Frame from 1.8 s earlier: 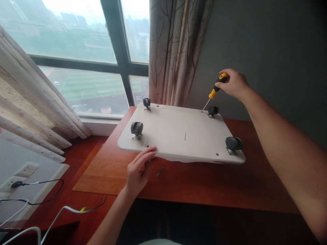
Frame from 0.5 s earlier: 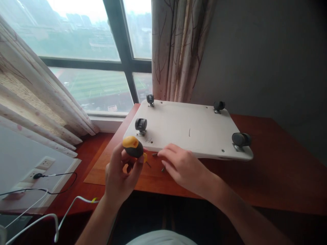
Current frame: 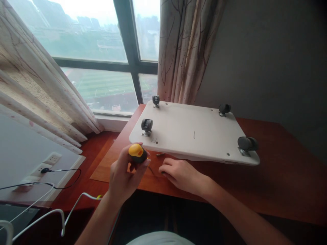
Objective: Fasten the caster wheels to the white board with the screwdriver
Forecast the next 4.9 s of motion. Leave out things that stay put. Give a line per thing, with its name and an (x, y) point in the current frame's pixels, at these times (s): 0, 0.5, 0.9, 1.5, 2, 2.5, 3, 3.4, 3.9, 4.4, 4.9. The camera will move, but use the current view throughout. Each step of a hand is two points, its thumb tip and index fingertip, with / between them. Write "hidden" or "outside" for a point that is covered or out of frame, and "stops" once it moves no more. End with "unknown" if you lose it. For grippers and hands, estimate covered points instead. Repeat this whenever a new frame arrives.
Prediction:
yellow and black screwdriver: (139, 157) (133, 154) (125, 141) (122, 135) (139, 115) (146, 116) (152, 108) (150, 109) (151, 109) stops
dark metal screw: (162, 154) (156, 140) (156, 141) (159, 141) stops
left hand: (146, 160)/(141, 146) (139, 157)/(130, 144) (133, 142)/(122, 127) (134, 136)/(120, 119) (146, 114)/(133, 99) (153, 115)/(144, 98) (154, 98)/(151, 91) (133, 85)/(149, 87) (139, 84)/(148, 91) (145, 86)/(148, 92) (144, 87)/(149, 88)
right hand: (165, 172)/(162, 176) (157, 141)/(153, 139) (160, 141)/(154, 137) (162, 140)/(156, 132) (196, 169)/(193, 157) (197, 169)/(200, 154) (194, 167)/(198, 152) stops

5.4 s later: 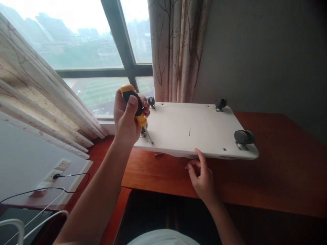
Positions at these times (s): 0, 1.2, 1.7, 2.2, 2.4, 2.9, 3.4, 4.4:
yellow and black screwdriver: (138, 113) (143, 113) (145, 113) (146, 113) (145, 114) (144, 114) (138, 114) (136, 116)
left hand: (129, 95)/(135, 94) (140, 95)/(138, 87) (149, 102)/(146, 85) (152, 106)/(150, 93) (150, 105)/(149, 95) (147, 107)/(147, 93) (147, 102)/(132, 96) (143, 103)/(135, 93)

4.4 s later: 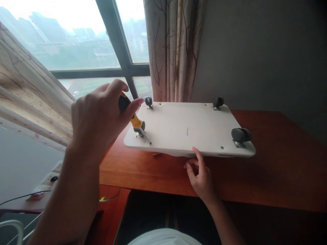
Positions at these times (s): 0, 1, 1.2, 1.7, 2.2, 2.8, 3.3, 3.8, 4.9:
yellow and black screwdriver: (133, 116) (138, 118) (136, 117) (134, 117) (134, 116) (136, 115) (132, 109) (132, 101) (141, 92)
dark metal screw: (150, 143) (150, 143) (150, 143) (150, 143) (151, 143) (150, 143) (148, 155) stops
dark metal screw: (157, 154) (157, 154) (157, 154) (157, 154) (157, 154) (157, 154) (160, 134) (163, 116) (158, 105)
left hand: (139, 103)/(131, 93) (134, 112)/(139, 93) (143, 103)/(135, 94) (139, 104)/(132, 91) (134, 112)/(138, 94) (137, 107)/(136, 87) (129, 100)/(125, 83) (130, 90)/(129, 79) (139, 83)/(138, 73)
right hand: (189, 166)/(192, 148) (189, 166)/(193, 148) (189, 166)/(193, 148) (189, 166)/(192, 148) (189, 166)/(192, 148) (166, 170)/(158, 165) (155, 162)/(151, 158) (164, 115)/(160, 114) (177, 105)/(177, 108)

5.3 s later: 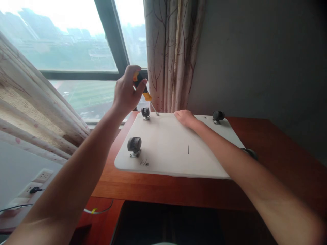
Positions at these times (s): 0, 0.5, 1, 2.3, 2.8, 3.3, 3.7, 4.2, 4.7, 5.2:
yellow and black screwdriver: (145, 91) (149, 89) (152, 91) (153, 90) (154, 88) (158, 88) (157, 89) (158, 90) (156, 91) (155, 91)
left hand: (144, 82)/(144, 71) (151, 82)/(150, 72) (156, 82)/(154, 73) (155, 82)/(153, 74) (158, 81)/(154, 71) (162, 83)/(162, 72) (163, 76)/(162, 74) (162, 82)/(164, 73) (161, 81)/(161, 71) (163, 81)/(163, 68)
right hand: (173, 116)/(175, 117) (170, 120)/(170, 113) (192, 154)/(186, 143) (197, 157)/(189, 151) stops

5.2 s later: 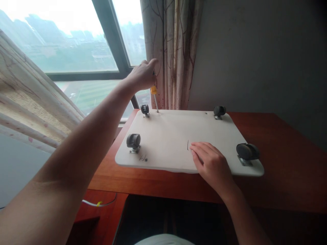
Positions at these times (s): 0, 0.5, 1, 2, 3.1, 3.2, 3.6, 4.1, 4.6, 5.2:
left hand: (160, 76)/(160, 63) (160, 79)/(159, 69) (159, 78)/(154, 73) (158, 80)/(147, 74) (157, 81)/(150, 73) (158, 77)/(147, 74) (155, 80)/(148, 75) (153, 78)/(149, 75) (157, 76)/(145, 80) (156, 85)/(160, 77)

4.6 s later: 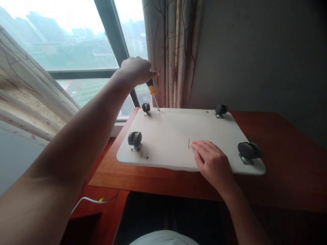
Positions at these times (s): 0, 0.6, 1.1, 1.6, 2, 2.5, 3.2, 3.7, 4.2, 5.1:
yellow and black screwdriver: (150, 85) (155, 85) (152, 84) (152, 86) (150, 85) (152, 75) (229, 164) (267, 167) (259, 182) (259, 182)
left hand: (158, 74)/(146, 78) (157, 83)/(161, 75) (156, 80)/(157, 69) (158, 78)/(145, 76) (152, 79)/(141, 81) (155, 74)/(147, 66) (216, 197)/(228, 187) (141, 181)/(150, 178) (112, 163)/(112, 160) (133, 126)/(134, 127)
right hand: (199, 152)/(190, 146) (199, 151)/(190, 147) (199, 152)/(190, 147) (199, 151)/(190, 147) (199, 152)/(190, 147) (197, 150)/(189, 145) (234, 166)/(225, 160) (262, 164)/(265, 165) (258, 166)/(255, 165) (239, 137)/(239, 133)

